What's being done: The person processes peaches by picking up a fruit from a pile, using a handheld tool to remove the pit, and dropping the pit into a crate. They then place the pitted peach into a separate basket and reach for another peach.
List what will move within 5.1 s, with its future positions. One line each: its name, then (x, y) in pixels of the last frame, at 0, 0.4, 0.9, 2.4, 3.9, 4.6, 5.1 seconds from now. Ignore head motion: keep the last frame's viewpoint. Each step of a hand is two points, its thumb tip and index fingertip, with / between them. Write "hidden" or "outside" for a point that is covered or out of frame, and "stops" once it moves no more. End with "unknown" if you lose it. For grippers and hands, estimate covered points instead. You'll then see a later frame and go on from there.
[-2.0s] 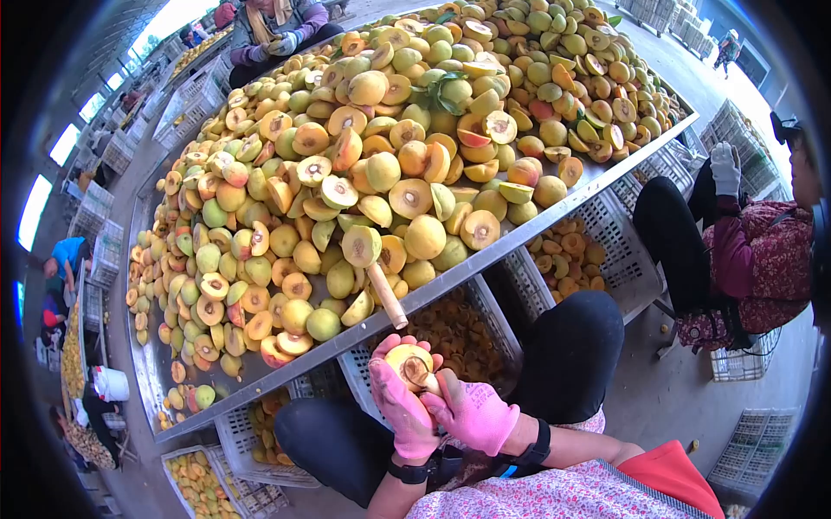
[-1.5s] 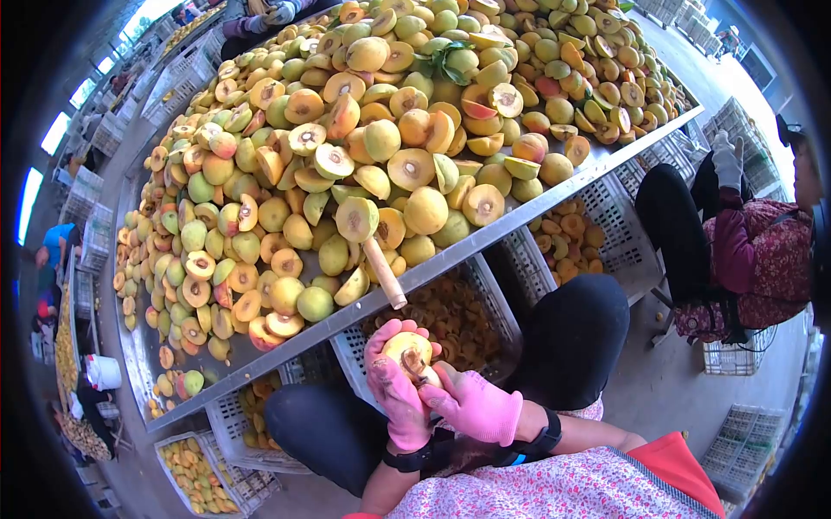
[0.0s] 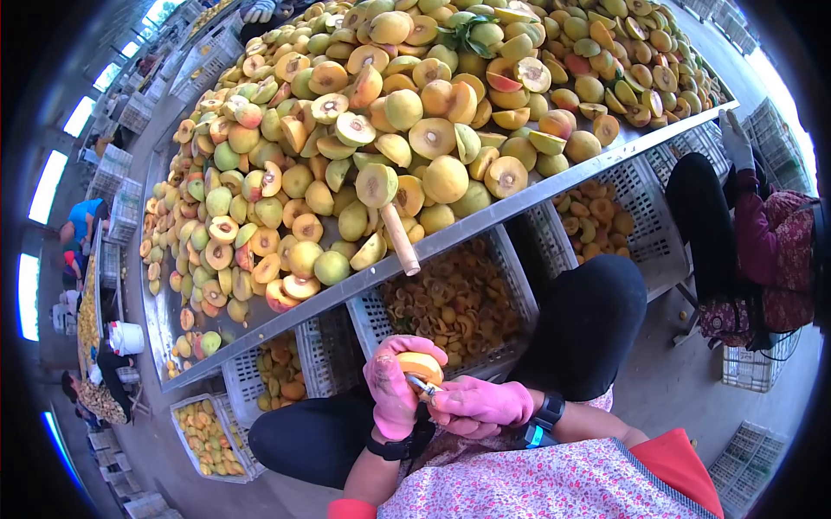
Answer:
wooden-handled loop pitting tool: (432, 389) (434, 391) (429, 391) (466, 366) (419, 367) (421, 386) (429, 396)
yellow-orange peach half: (418, 370) (427, 373) (416, 369) (317, 379) hidden hidden hidden
yellow peach half: (305, 258) (305, 258) (305, 258) (305, 258) (398, 353) (402, 371) (413, 376)
left hand: (384, 361)/(427, 354) (412, 362)/(437, 360) (390, 375)/(422, 353) (267, 357)/(319, 351) (364, 353)/(396, 333) (354, 362)/(400, 358) (368, 335)/(414, 361)
right hand: (436, 395)/(446, 420) (436, 401)/(449, 425) (438, 397)/(452, 421) (467, 378)/(479, 365) (413, 386)/(432, 372) (421, 394)/(429, 413) (434, 391)/(447, 420)

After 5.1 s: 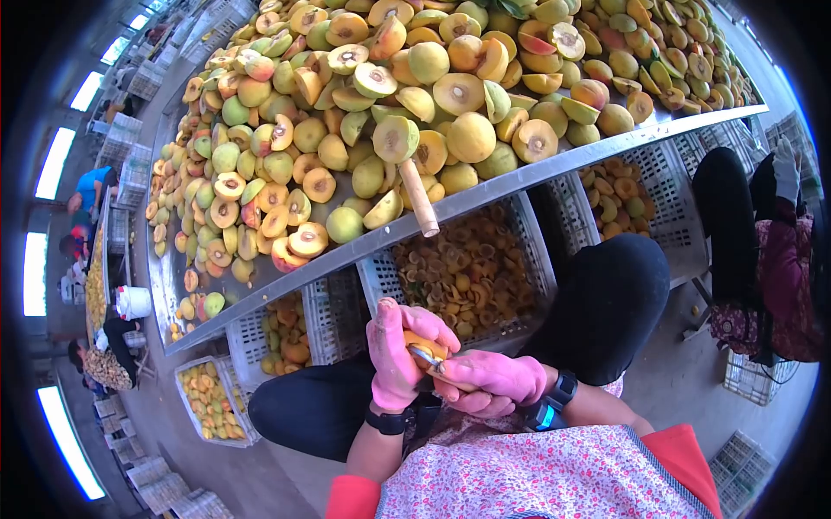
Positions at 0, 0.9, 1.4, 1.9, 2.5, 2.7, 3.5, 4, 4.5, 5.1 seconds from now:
wooden-handled loop pitting tool: (440, 370) (473, 332) (441, 347) (435, 334) (440, 332) (439, 331) (443, 329) (440, 329) (431, 338) (436, 372)
yellow peach half with red blush: (308, 239) (309, 239) (335, 275) (420, 318) (425, 315) (425, 314) (429, 313) (433, 309) (429, 318) (428, 340)
left hand: (378, 300)/(426, 331) (302, 236)/(286, 231) (330, 257)/(339, 239) (376, 315)/(409, 293) (380, 311)/(414, 288) (388, 317)/(417, 290) (389, 306)/(417, 288) (406, 308)/(426, 288) (401, 302)/(431, 300) (405, 319)/(435, 323)
right hand: (446, 364)/(457, 397) (479, 321)/(450, 344) (436, 366)/(437, 355) (432, 354)/(443, 331) (436, 350)/(446, 332) (435, 349)/(445, 333) (437, 342)/(448, 331) (438, 339)/(438, 342) (438, 342)/(445, 370) (441, 356)/(447, 390)

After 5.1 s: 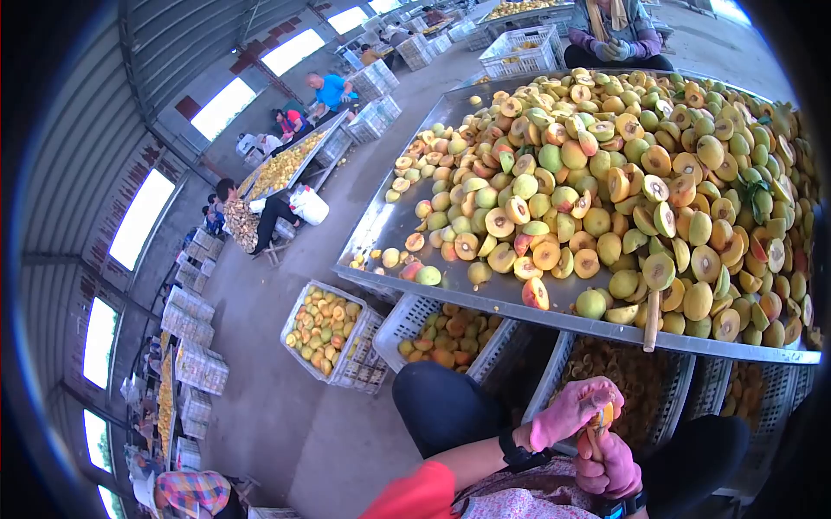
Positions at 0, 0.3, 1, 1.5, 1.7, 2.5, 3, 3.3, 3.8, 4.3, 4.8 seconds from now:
wooden-handled loop pitting tool: (593, 439) (606, 438) (600, 442) (604, 453) (617, 449) (674, 422) (685, 421) (682, 375) (721, 384) (734, 406) (730, 405)
wooden-handled knife tool: (652, 319) (652, 319) (652, 319) (652, 319) (652, 319) (652, 319) (652, 319) (652, 319) (702, 333) (749, 357) (743, 355)
yellow peach half with red blush: (602, 415) (620, 415) (617, 416) (627, 437) (635, 421) (595, 403) (602, 410) (599, 407) (598, 407) (604, 408) (617, 408)
left hand: (612, 391)/(615, 407) (636, 400)/(633, 412) (631, 377)/(625, 417) (655, 401)/(633, 443) (647, 374)/(649, 415) (595, 373)/(607, 385) (608, 380)/(617, 394) (601, 376)/(612, 391) (604, 376)/(613, 389) (614, 379)/(617, 391) (619, 387)/(622, 397)
right hand: (608, 429)/(588, 455) (620, 431)/(597, 455) (612, 435)/(587, 460) (620, 437)/(596, 470) (631, 440)/(603, 470) (661, 435)/(652, 429) (674, 423)/(664, 416) (660, 372)/(669, 358) (699, 368)/(714, 358) (741, 383)/(745, 387) (739, 380)/(741, 381)

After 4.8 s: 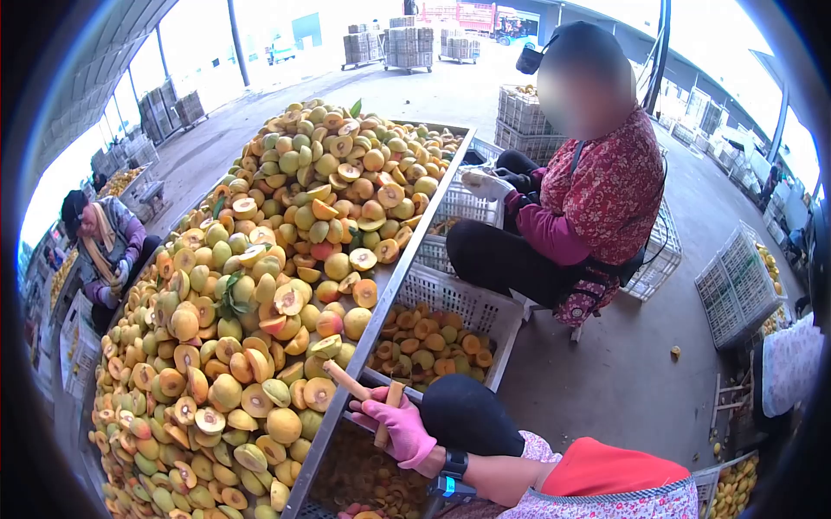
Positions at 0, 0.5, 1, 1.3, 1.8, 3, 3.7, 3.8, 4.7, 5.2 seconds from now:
wooden-handled loop pitting tool: (390, 410) (387, 414) (384, 417) (384, 420) (509, 282) (519, 293) (524, 288) (524, 288) (437, 317) (293, 361)
wooden-handled knife tool: (349, 383) (344, 386) (341, 391) (342, 393) (490, 232) (512, 247) (519, 244) (519, 244) (393, 347) (308, 337)
right hand: (366, 402)/(371, 393) (365, 405)/(367, 397) (363, 410)/(365, 402) (361, 413)/(367, 404) (509, 256)/(506, 253) (527, 264)/(509, 264) (535, 262)/(515, 261) (535, 262)/(516, 261) (421, 337)/(421, 330) (300, 379)/(302, 357)

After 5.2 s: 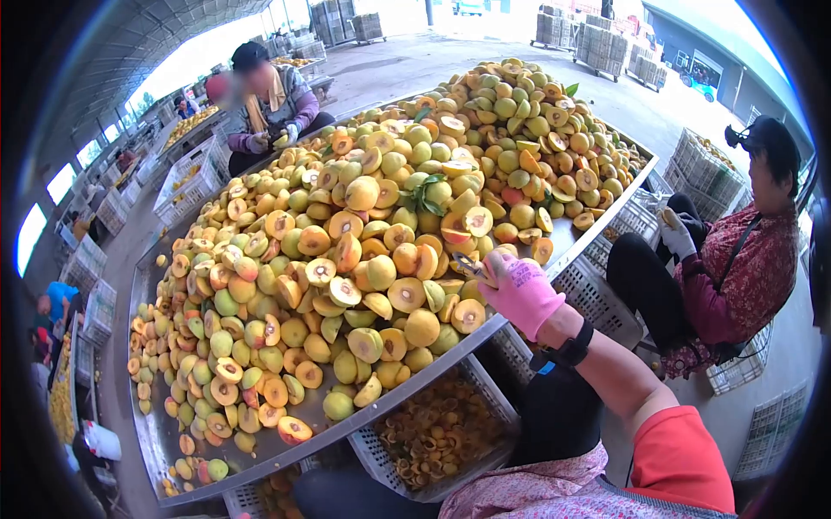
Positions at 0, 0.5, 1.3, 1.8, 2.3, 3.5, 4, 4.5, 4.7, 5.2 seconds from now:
wooden-handled loop pitting tool: (482, 272) (463, 376) (489, 438) (440, 448) (429, 447) (433, 460) (440, 467) (443, 481) stops
wooden-handled knife tool: (497, 259) (481, 307) stops
yellow-green peach half: (365, 344) (365, 344) (368, 353) (412, 436) (412, 441) (418, 448) (426, 453) (433, 466) stops
left hand: outside (255, 469)/(249, 459) (380, 363)/(366, 338) (384, 427)/(409, 414) (382, 433)/(404, 423) (387, 436)/(416, 434) (399, 442)/(425, 443) (404, 455)/(440, 456) (416, 446)/(444, 458) (416, 450)/(447, 463)
right hand: (480, 291)/(492, 273) (458, 409)/(471, 393) (489, 451)/(491, 445) (442, 466)/(447, 447) (425, 463)/(434, 446) (432, 474)/(441, 465) (438, 479)/(443, 469) (443, 491)/(445, 486) (444, 493)/(445, 491) (442, 496)/(451, 504)

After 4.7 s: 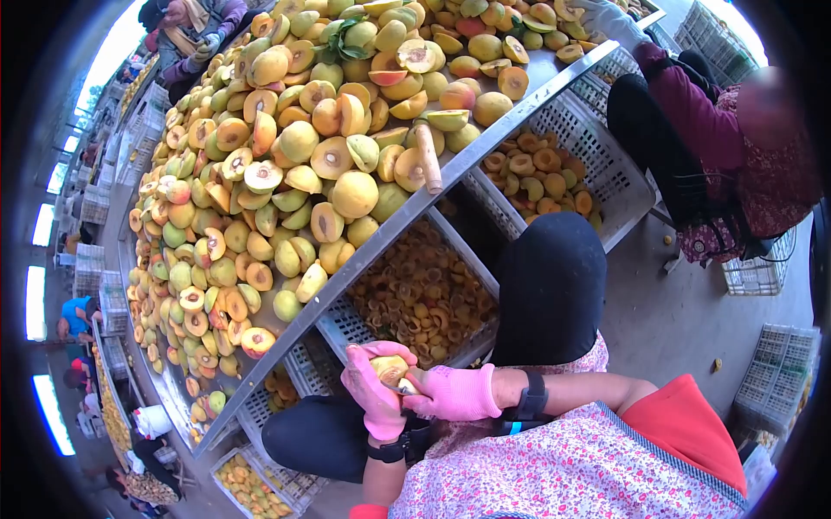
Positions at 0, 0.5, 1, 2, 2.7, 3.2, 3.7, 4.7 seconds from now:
wooden-handled loop pitting tool: (405, 385) (405, 392) (401, 409) (411, 360) (398, 365) (402, 370) (407, 370) (410, 356)
yellow-green peach half: (388, 371) (388, 374) (364, 380) hidden hidden hidden hidden hidden
green peach half: (286, 305) (286, 305) (286, 305) (260, 320) (376, 363) (384, 363) (391, 361) (383, 353)
left hand: (348, 353)/(395, 360) (350, 356)/(401, 366) (317, 365)/(361, 359) (241, 312)/(254, 293) (331, 357)/(375, 340) (344, 360)/(379, 342) (358, 347)/(390, 340) (356, 353)/(373, 328)
right hand: (402, 403)/(410, 396) (400, 406)/(414, 415) (402, 428)/(414, 430) (406, 373)/(419, 380) (398, 384)/(414, 367) (400, 388)/(417, 371) (406, 387)/(418, 366) (406, 373)/(420, 359)

